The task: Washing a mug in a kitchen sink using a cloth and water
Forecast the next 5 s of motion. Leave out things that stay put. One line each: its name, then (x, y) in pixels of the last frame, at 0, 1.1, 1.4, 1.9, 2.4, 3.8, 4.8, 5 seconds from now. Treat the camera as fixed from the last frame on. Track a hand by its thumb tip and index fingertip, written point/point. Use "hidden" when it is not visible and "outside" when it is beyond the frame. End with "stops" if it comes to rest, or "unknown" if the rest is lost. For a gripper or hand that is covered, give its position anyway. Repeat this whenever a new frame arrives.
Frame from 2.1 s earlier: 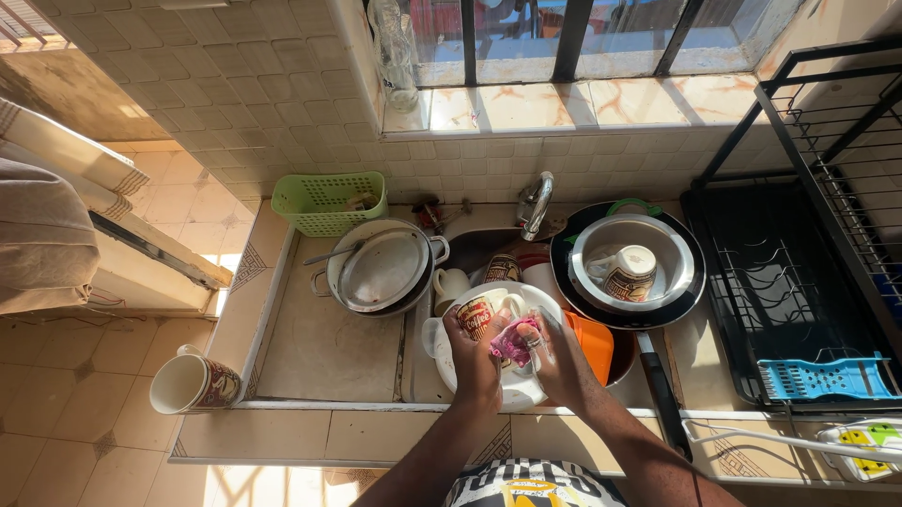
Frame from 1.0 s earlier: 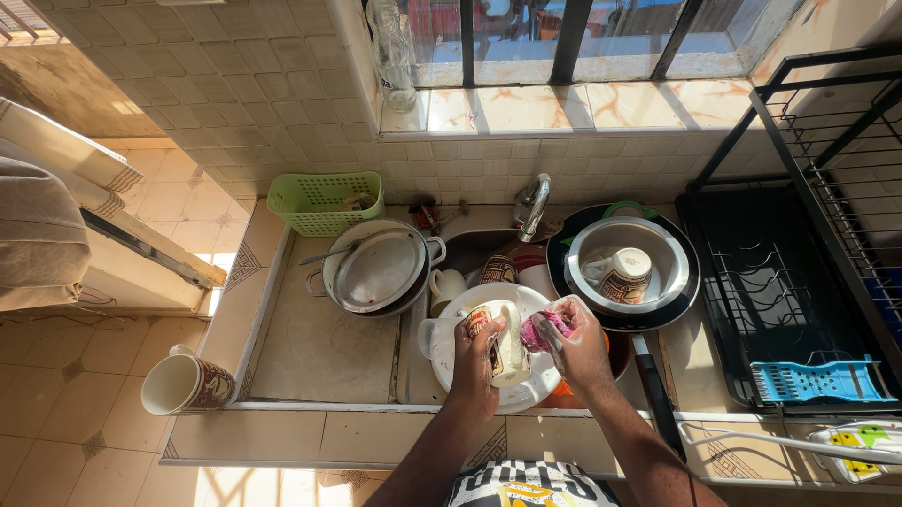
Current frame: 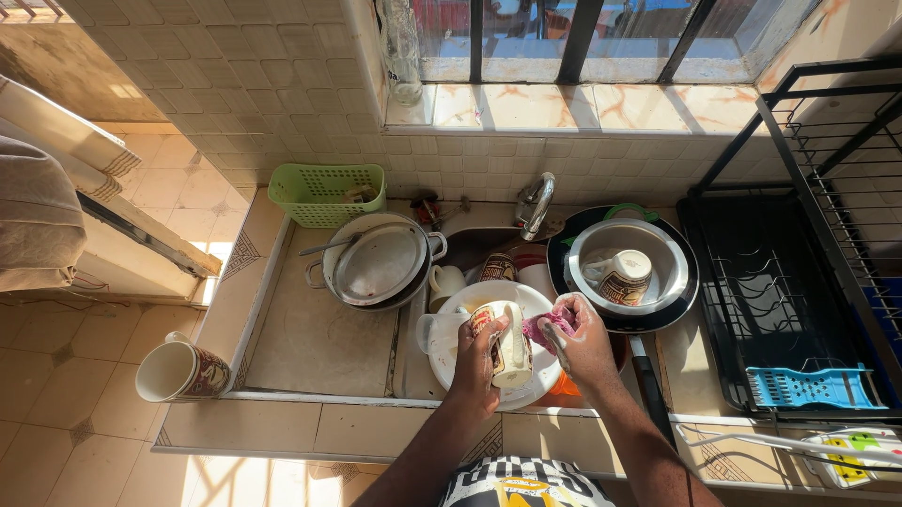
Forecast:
cream mug with red and brown coffee print: (502, 341) (499, 340) (501, 340) (500, 337) (498, 334) (512, 333) (504, 322) (509, 325)
pink dish cloth: (547, 328) (547, 327) (556, 333) (532, 339) hidden hidden (536, 338) (538, 332)
left hand: (505, 322)/(491, 316) (501, 320)/(487, 312) (501, 320)/(489, 312) (506, 311)/(484, 313) (507, 313)/(487, 314) (515, 317)/(493, 287) (527, 324)/(492, 298) (527, 329)/(497, 295)
right hand: (538, 317)/(549, 314) (544, 320)/(558, 320) (554, 328)/(576, 325) (505, 329)/(511, 307) (500, 325)/(506, 293) (544, 321)/(533, 301) (528, 346)/(525, 314) (530, 334)/(525, 303)

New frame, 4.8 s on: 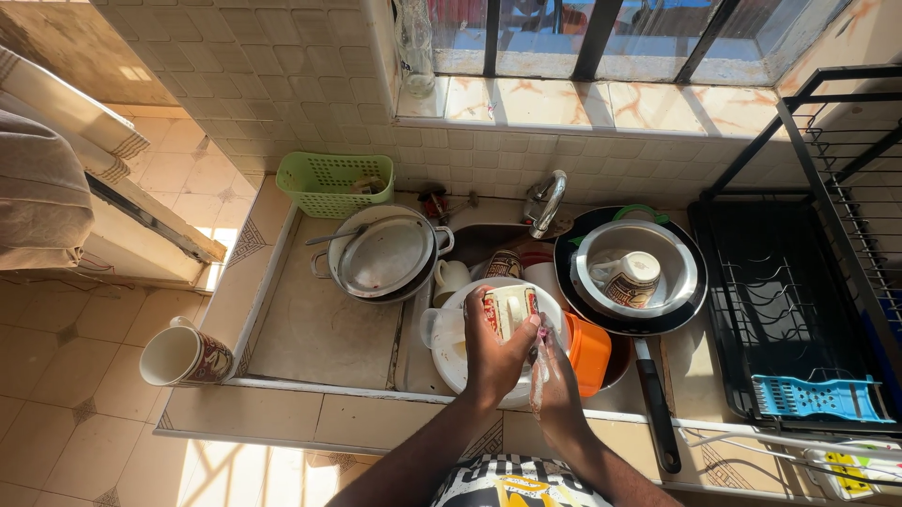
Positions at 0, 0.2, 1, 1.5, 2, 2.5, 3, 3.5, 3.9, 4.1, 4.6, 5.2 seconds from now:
cream mug with red and brown coffee print: (510, 318) (514, 321) (528, 333) (522, 321) (533, 342) (528, 332) (535, 325) (539, 322) (536, 343) (534, 342) (529, 346) (542, 338)
pink dish cloth: (541, 335) (544, 329) (542, 326) (540, 324) (545, 331) (550, 338) (556, 345) (566, 325) (582, 322) (586, 319) (575, 321) (571, 320)
left hand: (533, 321)/(499, 293) (533, 326)/(504, 291) (521, 324)/(516, 292) (523, 310)/(519, 287) (513, 319)/(533, 291) (489, 301)/(504, 286) (497, 305)/(513, 289) (507, 325)/(531, 297) (501, 346)/(527, 301) (498, 301)/(519, 294) (492, 306)/(505, 291) (508, 319)/(514, 286)
right hand: (533, 343)/(531, 311) (536, 331)/(532, 300) (557, 307)/(530, 303) (528, 320)/(540, 289) (555, 286)/(537, 290) (556, 293)/(520, 290) (535, 320)/(529, 305) (544, 311)/(572, 278) (548, 301)/(551, 286) (542, 296)/(548, 280) (532, 314)/(537, 284) (530, 313)/(529, 287)

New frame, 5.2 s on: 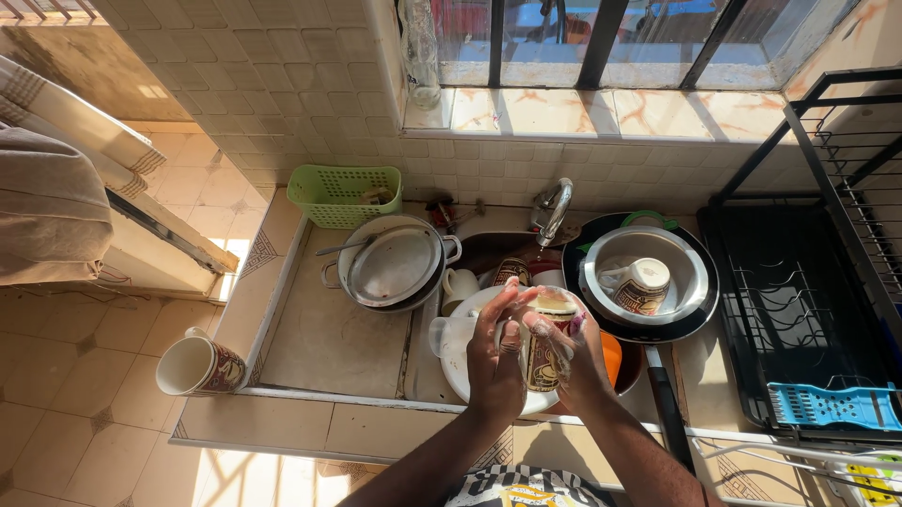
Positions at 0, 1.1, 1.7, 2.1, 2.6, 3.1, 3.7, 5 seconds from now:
cream mug with red and brown coffee print: (545, 342) (526, 347) (524, 325) (522, 322) (510, 318) (502, 319) (500, 321) (504, 330)
pink dish cloth: (575, 324) (567, 327) (559, 337) (551, 344) (543, 348) (556, 330) (543, 338) (510, 348)
left hand: (511, 324)/(516, 291) (492, 308)/(504, 302) (503, 316)/(504, 290) (506, 311)/(498, 293) (492, 304)/(494, 298) (467, 295)/(502, 302) (473, 303)/(511, 315) (490, 306)/(528, 313)
right hand: (533, 317)/(532, 291) (519, 323)/(521, 306) (531, 325)/(520, 301) (523, 325)/(517, 301) (523, 333)/(532, 303) (538, 331)/(544, 318) (516, 344)/(525, 335) (492, 350)/(495, 326)

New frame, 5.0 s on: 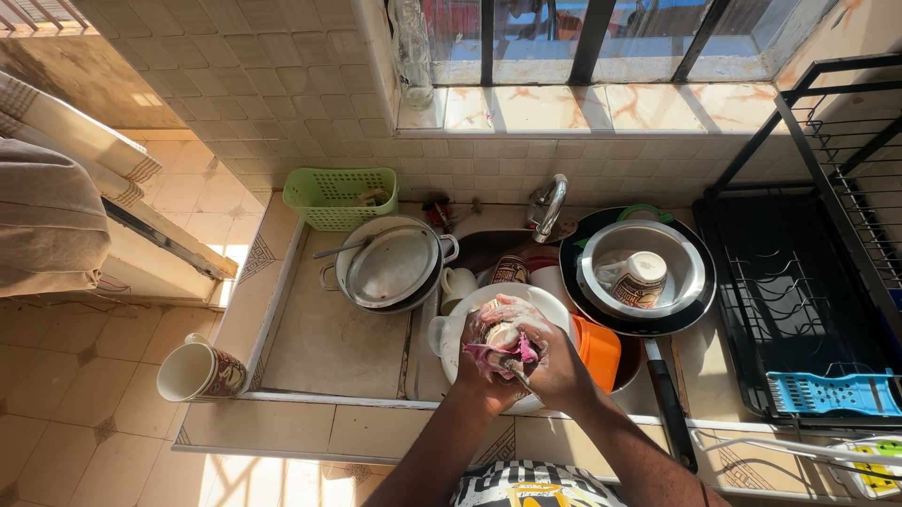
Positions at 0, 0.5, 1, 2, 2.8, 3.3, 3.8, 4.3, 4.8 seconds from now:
pink dish cloth: (507, 353) (513, 343) (502, 369) (510, 373) (512, 351) (519, 360) (544, 340) (522, 301) (527, 294)
left hand: (487, 311)/(525, 317) (478, 314)/(524, 321) (489, 312)/(526, 318) (484, 318)/(527, 324) (484, 331)/(522, 333) (481, 323)/(525, 328) (495, 302)/(522, 314) (503, 307)/(510, 302) (489, 311)/(513, 304)
right hand: (490, 356)/(492, 331) (516, 354)/(505, 335) (509, 374)/(501, 334) (540, 380)/(498, 346) (519, 356)/(511, 344) (540, 370)/(522, 347) (531, 323)/(534, 304) (515, 316)/(506, 288) (511, 304)/(493, 275)

